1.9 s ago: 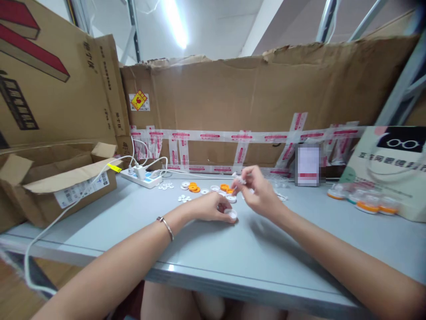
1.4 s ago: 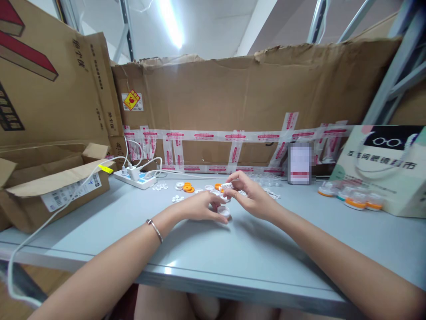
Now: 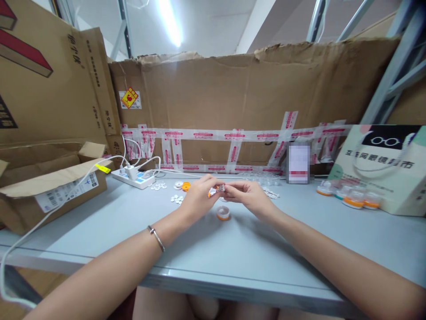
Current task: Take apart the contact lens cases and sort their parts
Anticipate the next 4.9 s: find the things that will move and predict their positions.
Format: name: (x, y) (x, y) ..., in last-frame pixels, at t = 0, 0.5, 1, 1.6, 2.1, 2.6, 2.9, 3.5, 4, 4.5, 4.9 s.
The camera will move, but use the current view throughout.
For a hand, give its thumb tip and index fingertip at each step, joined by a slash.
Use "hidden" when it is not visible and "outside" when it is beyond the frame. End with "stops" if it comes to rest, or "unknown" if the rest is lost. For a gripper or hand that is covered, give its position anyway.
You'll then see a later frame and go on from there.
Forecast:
white lens holder stem: (220, 188) (221, 189) (223, 192) (224, 192) (224, 185) (225, 184) (221, 186) (208, 194) (216, 193) (222, 192) (223, 189)
white lens basket cover: hidden hidden hidden hidden (228, 189) (231, 190) (236, 190) (250, 188) hidden hidden hidden
left hand: (223, 191)/(228, 187) (223, 191)/(228, 189) (223, 196)/(228, 197) (224, 196)/(228, 197) (226, 190)/(227, 186) (226, 187)/(225, 186) (221, 185)/(222, 187) (208, 203)/(207, 199) (213, 197)/(217, 197) (223, 194)/(224, 194) (224, 191)/(223, 191)
right hand: (224, 186)/(217, 187) (225, 186)/(220, 189) (223, 191)/(222, 194) (226, 191)/(226, 195) (225, 189)/(227, 191) (230, 185)/(232, 187) (233, 186)/(237, 187) (250, 187)/(250, 188) (235, 187)/(233, 189) (225, 191)/(222, 194) (228, 189)/(222, 192)

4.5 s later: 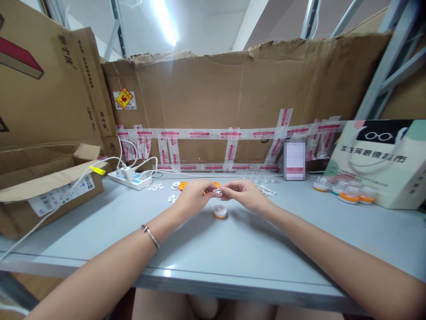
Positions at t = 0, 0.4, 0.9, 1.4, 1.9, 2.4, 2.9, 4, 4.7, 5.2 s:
white lens holder stem: (217, 191) (217, 188) (219, 186) (221, 188) (216, 185) (221, 187) (258, 185) hidden hidden hidden
white lens basket cover: hidden hidden (222, 186) (224, 189) (240, 186) hidden hidden hidden hidden hidden
left hand: (218, 193)/(219, 193) (219, 190)/(218, 190) (219, 188)/(219, 190) (218, 189)/(219, 192) (216, 185)/(217, 186) (221, 193)/(220, 187) (219, 192)/(214, 199) (219, 222)/(217, 215) (222, 222)/(220, 212) (217, 212)/(219, 217)
right hand: (220, 190)/(217, 193) (223, 188)/(217, 191) (223, 185)/(217, 187) (223, 184)/(221, 187) (240, 186)/(241, 187) (225, 183)/(227, 186) (254, 186)/(261, 185) (224, 193)/(223, 192) (221, 215)/(221, 204) (221, 226)/(220, 215)

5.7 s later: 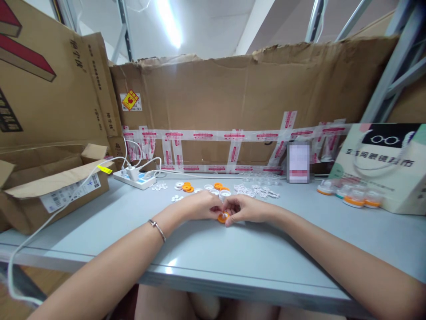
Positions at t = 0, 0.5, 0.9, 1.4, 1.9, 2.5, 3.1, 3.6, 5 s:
small white gear: (222, 212) (182, 203) hidden hidden hidden hidden hidden hidden hidden
left hand: (218, 215)/(216, 217) (179, 199)/(181, 201) (218, 207)/(222, 209) (221, 214)/(228, 218) (225, 217)/(228, 222) (220, 212)/(222, 217) stops
right hand: (226, 227)/(223, 216) (227, 227)/(224, 215) (227, 225)/(222, 218) (222, 226)/(216, 205) (228, 228)/(224, 206) (224, 225)/(224, 216) stops

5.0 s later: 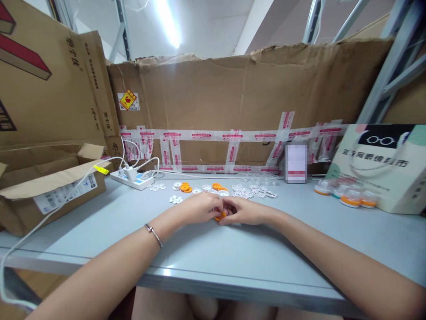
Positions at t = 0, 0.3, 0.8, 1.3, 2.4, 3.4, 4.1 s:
orange case lid: (221, 216) (222, 215) (223, 215) (223, 214) (220, 216) (222, 199) hidden
left hand: (219, 215)/(221, 216) (220, 214)/(220, 213) (223, 216)/(219, 213) (221, 215)/(219, 213) (148, 194)/(149, 195) (217, 202)/(219, 204) (174, 182)/(176, 184)
right hand: (221, 224)/(220, 215) (220, 224)/(219, 214) (220, 224)/(218, 213) (220, 223)/(218, 214) (221, 225)/(220, 215) (219, 205)/(216, 198) (222, 196)/(220, 195)

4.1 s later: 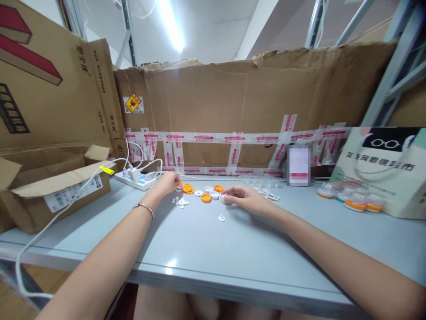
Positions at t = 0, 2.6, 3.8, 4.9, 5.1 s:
orange and white case lid: hidden (285, 215) hidden (228, 223) (228, 224)
clear plastic case cup: hidden (286, 206) hidden (231, 204) (247, 175)
left hand: (177, 184)/(178, 185) (154, 183)/(156, 183) (241, 238)/(234, 219) (229, 235)/(226, 221) (228, 236)/(226, 221)
right hand: (224, 198)/(221, 196) (275, 207)/(282, 203) (221, 215)/(232, 213) (229, 207)/(228, 203) (248, 176)/(251, 172)

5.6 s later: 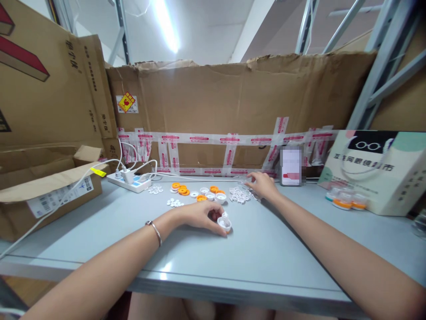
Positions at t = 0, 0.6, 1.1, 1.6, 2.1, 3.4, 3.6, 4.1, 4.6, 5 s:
white lens basket holder: (225, 216) (225, 216) (225, 217) (236, 192) (227, 194) (222, 197) (221, 195) (220, 193) (215, 186) (220, 192)
white lens basket cover: hidden hidden hidden hidden hidden hidden (225, 195) (226, 197) (239, 191) hidden
left hand: (226, 237)/(224, 223) (225, 236)/(223, 222) (227, 237)/(228, 223) (227, 238)/(226, 225) (227, 211)/(229, 203) (222, 199)/(225, 199) (222, 197)/(225, 196) (222, 195)/(222, 191) (216, 187)/(219, 186) (221, 195)/(222, 192)
right hand: (246, 182)/(247, 178) (229, 193)/(233, 197) (227, 220)/(224, 224) (232, 188)/(237, 199) (226, 196)/(231, 189) (222, 197)/(216, 202) (222, 193)/(218, 201) (223, 195)/(226, 199) (240, 189)/(238, 189) (222, 194)/(219, 197)

